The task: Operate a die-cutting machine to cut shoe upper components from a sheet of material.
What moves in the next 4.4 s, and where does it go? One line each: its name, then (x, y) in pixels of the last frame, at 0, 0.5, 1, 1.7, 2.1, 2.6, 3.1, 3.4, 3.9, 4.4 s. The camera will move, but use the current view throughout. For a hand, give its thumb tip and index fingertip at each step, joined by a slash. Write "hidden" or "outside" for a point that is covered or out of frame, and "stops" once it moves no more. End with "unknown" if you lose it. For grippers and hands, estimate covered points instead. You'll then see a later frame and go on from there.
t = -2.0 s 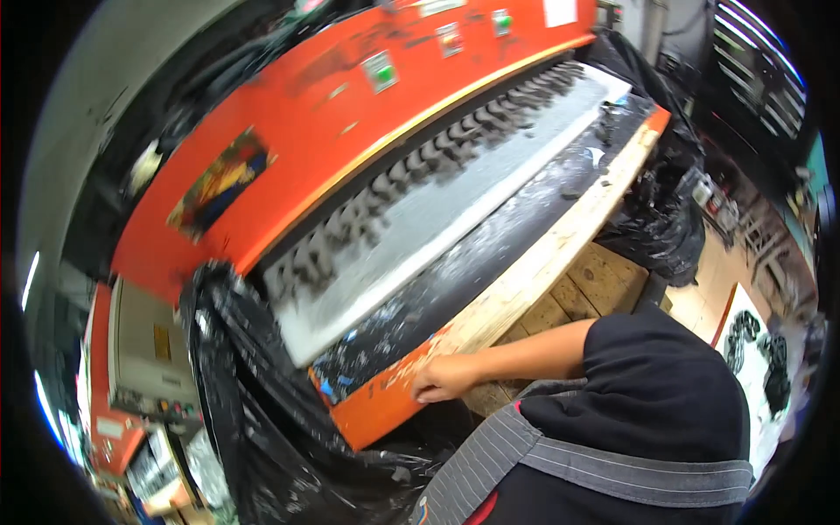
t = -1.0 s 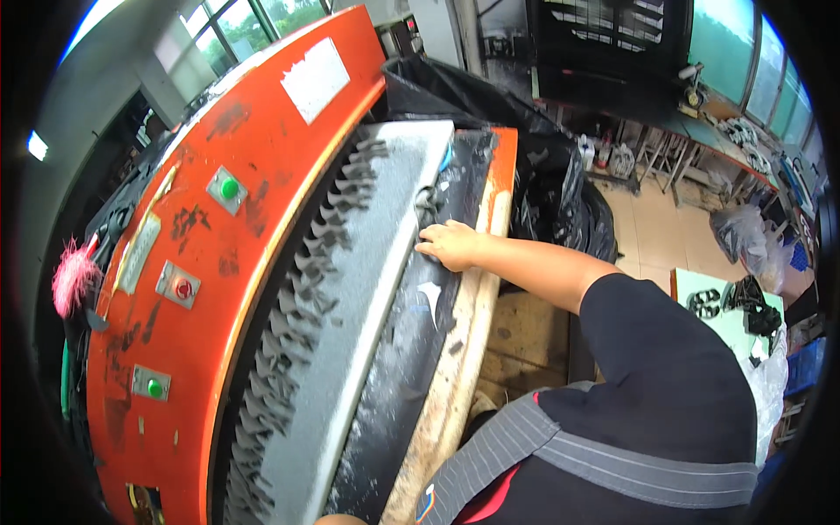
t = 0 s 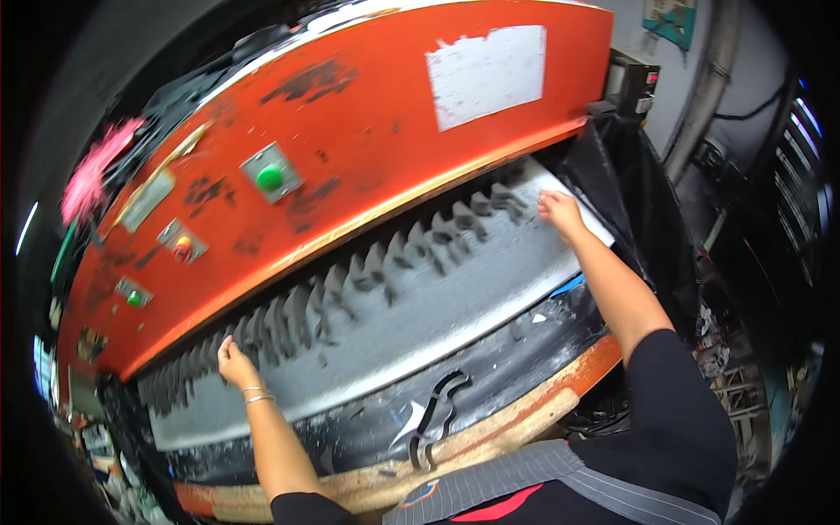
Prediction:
curved steel cutting die: (437, 417) (437, 417) (437, 417) (437, 417) (437, 417) (457, 433) (463, 445) (335, 401) (275, 376) (258, 303)
dark gray material sheet with scalloped edge: (361, 276) (400, 260) (390, 275) (407, 310) (394, 312) (371, 315) (335, 344) stops
left hand: (235, 337)/(235, 333) (237, 295)/(254, 306) (238, 289)/(255, 285) (284, 367)/(296, 363) (289, 380)/(304, 374) (292, 404)/(295, 396) (277, 469)/(273, 455) (250, 431)/(242, 418) (257, 424)/(249, 408) (259, 421)/(251, 405)
right hand: (544, 198)/(542, 197) (539, 142)/(535, 146) (520, 148)/(520, 149) (584, 198)/(587, 191) (598, 199)/(608, 188) (494, 413)/(464, 396) (501, 445)/(498, 424) (366, 441)/(369, 410) (276, 409)/(295, 396) (243, 316)/(262, 317)

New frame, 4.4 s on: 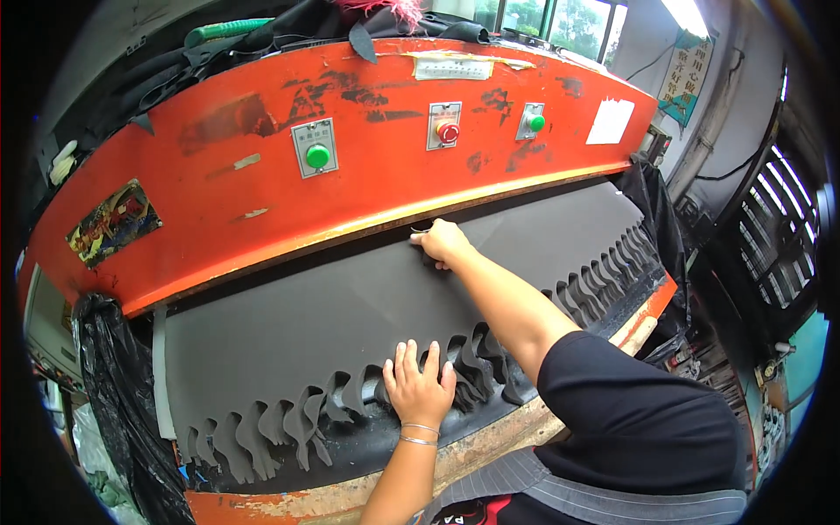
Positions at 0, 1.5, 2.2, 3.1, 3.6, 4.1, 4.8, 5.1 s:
curved steel cutting die: (423, 234) (422, 384) outside outside outside (268, 508) (258, 375) (269, 379)
white plastic slab: hidden hidden (307, 483) outside (265, 510) (457, 132) hidden hidden
left hand: (446, 366)/(433, 347) (448, 417)/(464, 388) outside outside outside outside/(260, 517) (290, 419)/(265, 408) (177, 419)/(188, 421)
right hand: (415, 241)/(434, 247) (560, 72)/(560, 68) (363, 467)/(374, 464) outside (313, 517)/(325, 501) (554, 177)/(551, 203) (428, 237)/(416, 236) (306, 451)/(273, 398)

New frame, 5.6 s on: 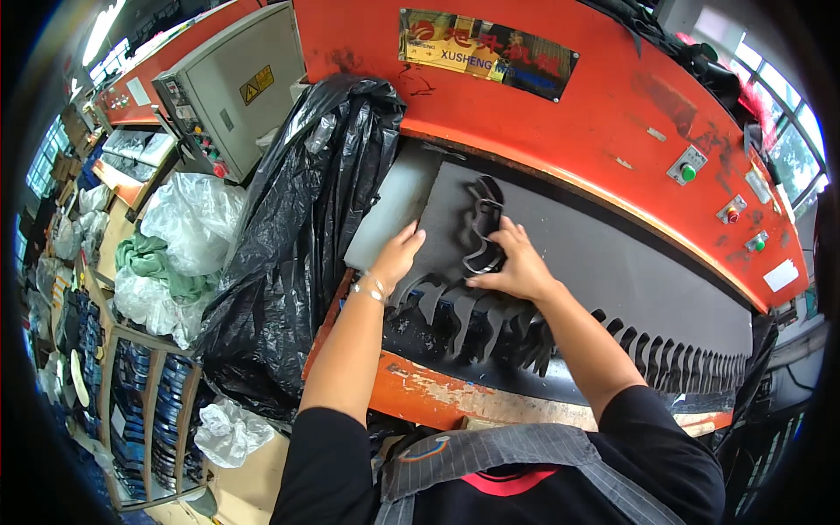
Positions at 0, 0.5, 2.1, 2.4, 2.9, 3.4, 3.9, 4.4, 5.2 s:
curved steel cutting die: (483, 226) (452, 210) hidden hidden hidden hidden (467, 194) (453, 212) (495, 174)
orange-edged sliding press table: (525, 407) (525, 407) (525, 407) (525, 407) (525, 407) (607, 321) (560, 372) (536, 402) (536, 402)
left hand: (429, 232)/(424, 224) (420, 268)/(420, 248) (659, 291)/(648, 295) (575, 334)/(570, 331) (591, 313)/(585, 300) (570, 334)/(564, 327) (532, 366)/(521, 364) (434, 261)/(428, 257) (456, 209)/(454, 192)
right hand: (480, 285)/(497, 235) (437, 268)/(459, 221) unknown

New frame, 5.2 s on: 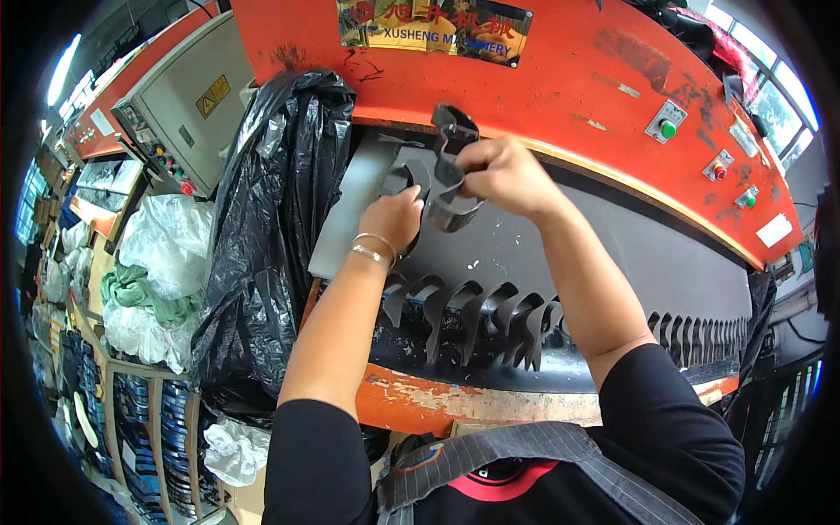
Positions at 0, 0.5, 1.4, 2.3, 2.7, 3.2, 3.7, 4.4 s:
curved steel cutting die: (453, 168) (443, 212) (446, 220) hidden hidden hidden hidden (461, 177)
orange-edged sliding press table: (538, 404) (538, 404) (526, 393) (590, 334) (590, 334) (590, 334) (587, 324) (568, 365)
left hand: (419, 210)/(417, 191) (409, 198)/(418, 176) (415, 195)/(417, 175) (702, 240)/(686, 244) (539, 332)/(529, 330) (533, 335)/(522, 325) (525, 315)/(513, 304) (459, 220)/(450, 214)
right hand: (463, 193)/(450, 189) (432, 288)/(448, 222) (452, 276)/(469, 214) (777, 257)/(778, 260) (662, 310)/(669, 297) (578, 369)/(592, 342) (585, 353)/(601, 334) (507, 221)/(505, 208)

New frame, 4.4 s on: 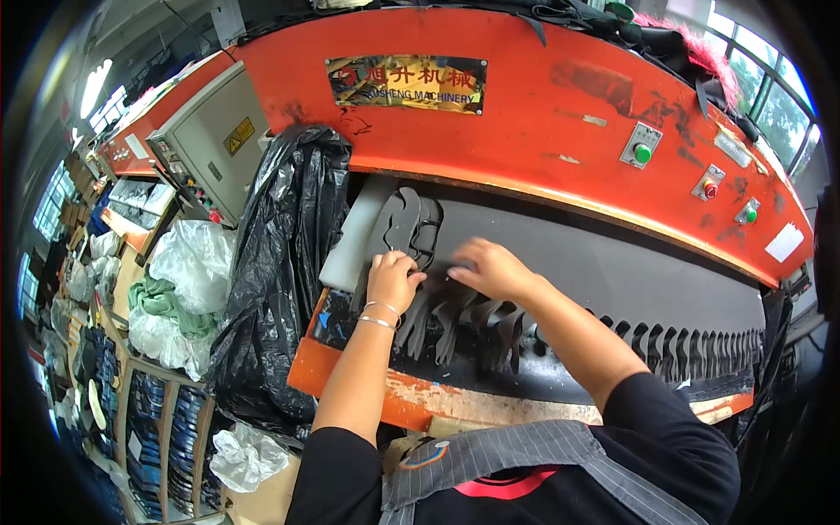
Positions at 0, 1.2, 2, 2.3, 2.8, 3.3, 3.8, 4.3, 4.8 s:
curved steel cutting die: (425, 234) (462, 227) (455, 238) (452, 244) (446, 242) (430, 253) stops
orange-edged sliding press table: (525, 409) (525, 409) (525, 409) (525, 409) (521, 407) (598, 401) stops
left hand: (422, 273)/(414, 267) (420, 239)/(418, 227) (462, 358)/(464, 337) (433, 292)/(421, 276) (430, 283)/(421, 271) (600, 276)/(595, 263) (675, 287)/(654, 289) (486, 391)/(477, 387) (501, 374)/(485, 366)
right hand: (458, 277)/(462, 264) (470, 241)/(473, 241) (455, 266)/(457, 254) (448, 294)/(457, 243) (447, 285)/(457, 242) (725, 276)/(742, 267) (775, 282)/(786, 288) (542, 400)/(543, 381) (552, 397)/(569, 375)

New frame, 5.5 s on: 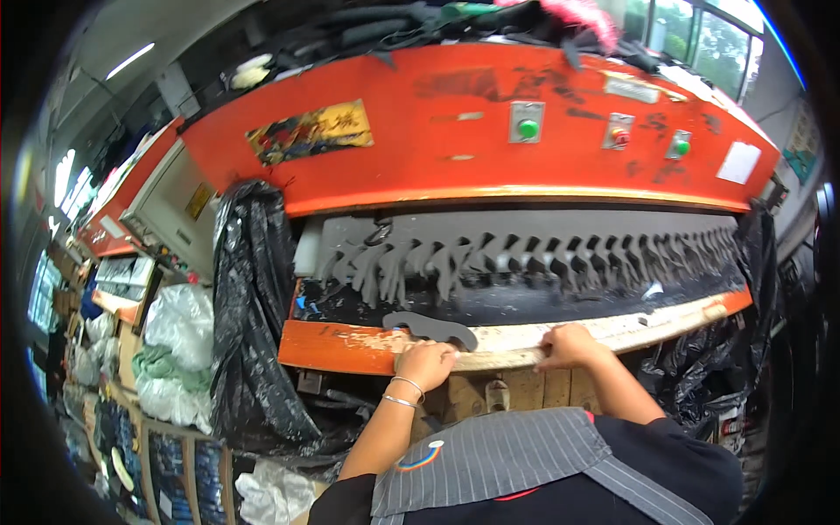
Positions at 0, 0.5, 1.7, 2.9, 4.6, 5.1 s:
curved steel cutting die: (378, 234) (389, 232) (413, 214) (421, 186) hidden hidden
orange-edged sliding press table: (518, 344) (499, 342) (499, 342) (499, 342) (499, 299) (506, 327)
left hand: (454, 350)/(448, 352) (387, 264)/(380, 257) (397, 228)/(401, 215) (566, 141)/(563, 146) (439, 288)/(433, 292) (442, 315)/(435, 322)
right hand: (538, 367)/(547, 349) (392, 235)/(392, 226) (416, 243)/(412, 215) (701, 138)/(707, 137) unknown

